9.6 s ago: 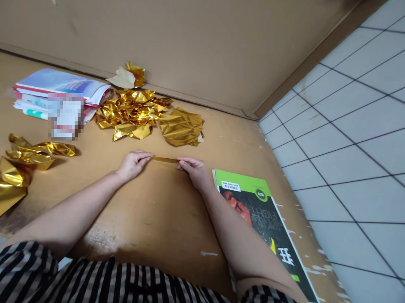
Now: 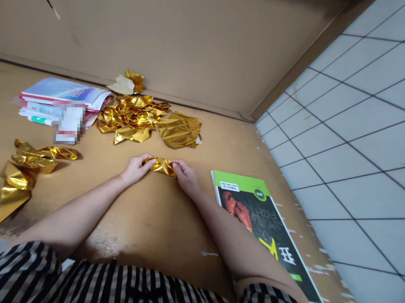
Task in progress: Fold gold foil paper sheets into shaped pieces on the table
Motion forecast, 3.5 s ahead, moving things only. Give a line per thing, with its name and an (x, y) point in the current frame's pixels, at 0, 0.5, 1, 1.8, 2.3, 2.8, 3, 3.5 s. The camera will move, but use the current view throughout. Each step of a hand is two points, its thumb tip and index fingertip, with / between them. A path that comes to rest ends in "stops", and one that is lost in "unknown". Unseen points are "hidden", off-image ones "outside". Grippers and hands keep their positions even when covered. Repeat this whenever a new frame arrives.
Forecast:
folded gold foil piece: (163, 166) (162, 163) (131, 118) hidden hidden hidden hidden hidden
gold foil sheet with beige back: (179, 130) (179, 130) (179, 130) (180, 130) (180, 137) (168, 162) (170, 162) (164, 167)
left hand: (155, 161)/(155, 163) (155, 159)/(152, 160) (131, 122)/(126, 115) (169, 141)/(171, 145) (167, 139)/(164, 141) (154, 142)/(149, 145) (159, 158)/(153, 156) (151, 156)/(150, 151)
right hand: (172, 163)/(167, 164) (170, 162)/(169, 161) (174, 159)/(172, 160) (178, 156)/(175, 161) (188, 152)/(188, 149) (182, 162)/(180, 160) (182, 160)/(182, 159) (180, 167)/(177, 162)

